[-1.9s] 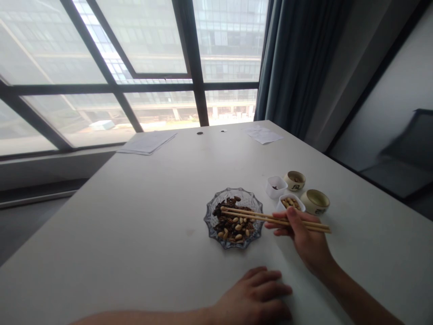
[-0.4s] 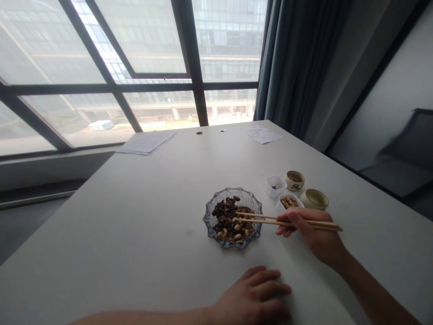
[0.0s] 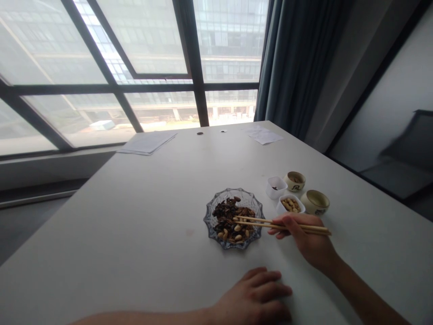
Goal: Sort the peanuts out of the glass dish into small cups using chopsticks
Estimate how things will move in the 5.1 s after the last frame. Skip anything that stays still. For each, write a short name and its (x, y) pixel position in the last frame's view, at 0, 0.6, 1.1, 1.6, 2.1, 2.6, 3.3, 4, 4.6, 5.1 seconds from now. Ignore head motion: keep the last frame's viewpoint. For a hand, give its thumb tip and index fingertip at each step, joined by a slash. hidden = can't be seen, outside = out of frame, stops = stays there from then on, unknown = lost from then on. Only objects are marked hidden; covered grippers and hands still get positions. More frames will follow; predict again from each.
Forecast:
pair of wooden chopsticks: (283, 226) (331, 198) (353, 192) (300, 214) (291, 229) (339, 204) (351, 195) (300, 233) (294, 229) (310, 226)
pale peanut: (235, 218) (269, 175) hidden hidden hidden hidden hidden hidden hidden hidden
pale peanut: hidden (241, 221) (241, 221) (241, 221) (242, 219) (273, 178) hidden hidden hidden hidden
pale peanut: hidden hidden hidden hidden hidden hidden hidden (248, 221) (247, 217) (252, 202)
right hand: (281, 216)/(272, 223) (341, 186)/(324, 193) (360, 180)/(347, 186) (311, 199)/(296, 208) (287, 214)/(279, 226) (345, 187)/(325, 196) (351, 184)/(337, 188) (288, 220)/(282, 234) (283, 220)/(279, 229) (301, 210)/(292, 217)

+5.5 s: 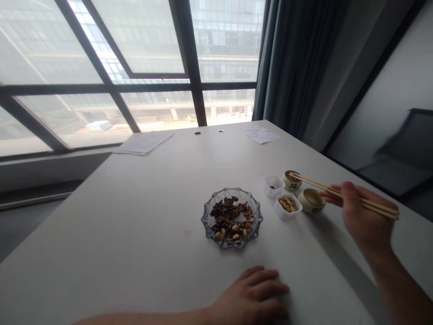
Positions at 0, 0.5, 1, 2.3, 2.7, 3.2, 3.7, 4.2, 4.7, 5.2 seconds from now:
pair of wooden chopsticks: (344, 194) (324, 206) (287, 227) (291, 213) (352, 192) (312, 204) (272, 231) (284, 217) (353, 188) (324, 193)
pale peanut: (235, 227) (235, 227) (235, 227) (237, 204) (295, 169) hidden hidden hidden hidden hidden
pale peanut: hidden hidden hidden hidden (223, 230) (223, 230) (224, 230) (231, 212) (293, 167) hidden
left hand: outside/(285, 315) outside/(284, 314) outside/(283, 313) outside/(285, 313) outside/(284, 314) outside/(285, 314) outside/(285, 314) outside/(284, 313) outside/(282, 314) (274, 323)/(282, 313)
right hand: (338, 181)/(331, 188) (323, 194)/(309, 197) (288, 212)/(278, 224) (298, 201)/(288, 208) (354, 179)/(342, 186) (318, 194)/(304, 200) (274, 216)/(265, 230) (295, 204)/(282, 213) (365, 176)/(346, 184) (342, 180)/(321, 189)

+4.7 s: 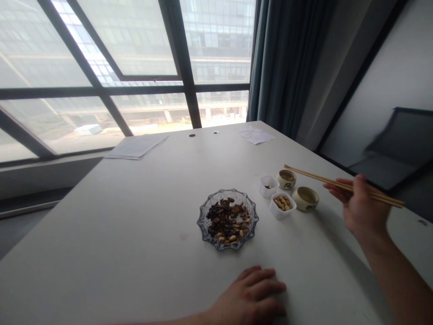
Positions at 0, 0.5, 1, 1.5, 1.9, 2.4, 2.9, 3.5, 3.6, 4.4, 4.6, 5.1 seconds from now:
pair of wooden chopsticks: (344, 185) (316, 191) (269, 229) (267, 227) (322, 188) (345, 187) (282, 220) (267, 235) (268, 235) (318, 197) (334, 189) (292, 221)
pale peanut: (219, 235) (219, 235) (218, 237) (218, 234) (265, 173) hidden hidden hidden hidden hidden hidden hidden
pale peanut: hidden hidden hidden hidden hidden hidden hidden hidden (219, 234) (262, 180) hidden hidden
right hand: (354, 173)/(337, 182) (333, 178)/(313, 187) (276, 213)/(267, 226) (276, 207)/(267, 221) (335, 176)/(322, 186) (353, 175)/(336, 182) (293, 204)/(278, 215) (269, 226)/(260, 238) (269, 226)/(260, 237) (319, 184)/(306, 191) (335, 176)/(325, 184) (293, 207)/(284, 217)

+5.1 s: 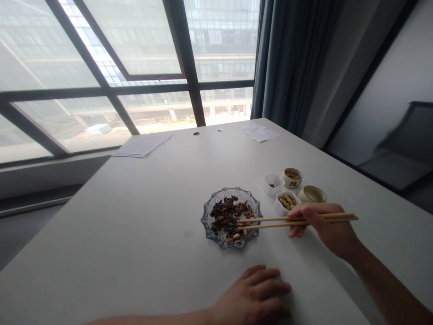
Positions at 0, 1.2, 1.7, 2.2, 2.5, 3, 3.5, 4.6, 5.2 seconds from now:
pair of wooden chopsticks: (297, 220) (291, 223) (297, 217) (288, 214) (281, 220) (277, 222) (352, 188) (264, 220) (291, 204)
pale peanut: (236, 237) hidden (243, 230) (228, 218) (229, 218) (229, 216) (291, 164) hidden hidden
pale peanut: hidden hidden hidden hidden hidden hidden hidden (223, 206) (239, 185)
right hand: (299, 206)/(288, 216) (281, 214)/(278, 225) (279, 200)/(282, 219) (277, 203)/(274, 216) (274, 212)/(272, 222) (278, 212)/(271, 219) (352, 176)/(340, 183) (266, 214)/(257, 219) (300, 195)/(286, 199)

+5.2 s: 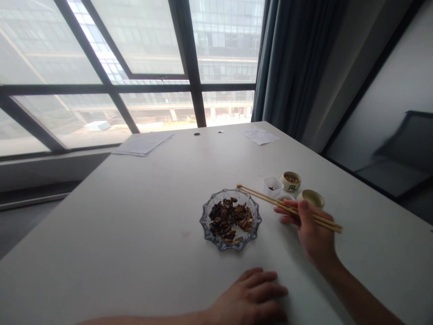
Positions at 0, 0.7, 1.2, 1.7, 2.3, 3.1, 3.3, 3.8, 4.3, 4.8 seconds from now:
pair of wooden chopsticks: (290, 208) (356, 193) (308, 208) (272, 225) (274, 226) (277, 232) (278, 232) (288, 226) (338, 204) (341, 202)
dark raisin: hidden hidden hidden hidden hidden hidden hidden (232, 209) (273, 172) (278, 170)
right hand: (299, 198)/(285, 202) (360, 181)/(344, 185) (313, 197)/(298, 201) (274, 217)/(265, 221) (278, 215)/(267, 222) (280, 221)/(267, 231) (283, 219)/(269, 231) (296, 214)/(279, 225) (352, 191)/(325, 199) (350, 189)/(328, 195)

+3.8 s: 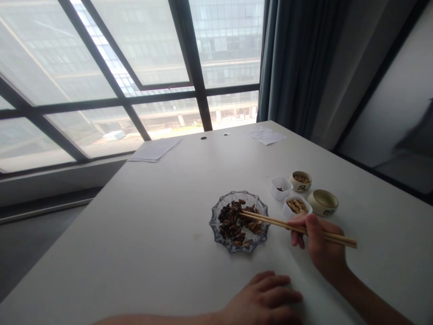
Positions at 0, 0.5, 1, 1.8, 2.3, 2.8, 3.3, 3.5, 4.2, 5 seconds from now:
pair of wooden chopsticks: (299, 227) (354, 204) (357, 202) (351, 201) (318, 216) (300, 229) (325, 219) (344, 210) (343, 207) (293, 228)
dark raisin: (241, 211) (281, 172) (286, 170) hidden hidden hidden hidden hidden hidden hidden
dark raisin: hidden hidden hidden hidden hidden (248, 215) (261, 192) (280, 179) hidden hidden
right hand: (308, 215)/(290, 227) (368, 190)/(338, 198) (366, 187)/(342, 195) (354, 189)/(340, 194) (323, 205)/(306, 210) (300, 219)/(286, 227) (330, 205)/(308, 211) (352, 194)/(327, 200) (348, 195)/(328, 198) (292, 221)/(283, 231)

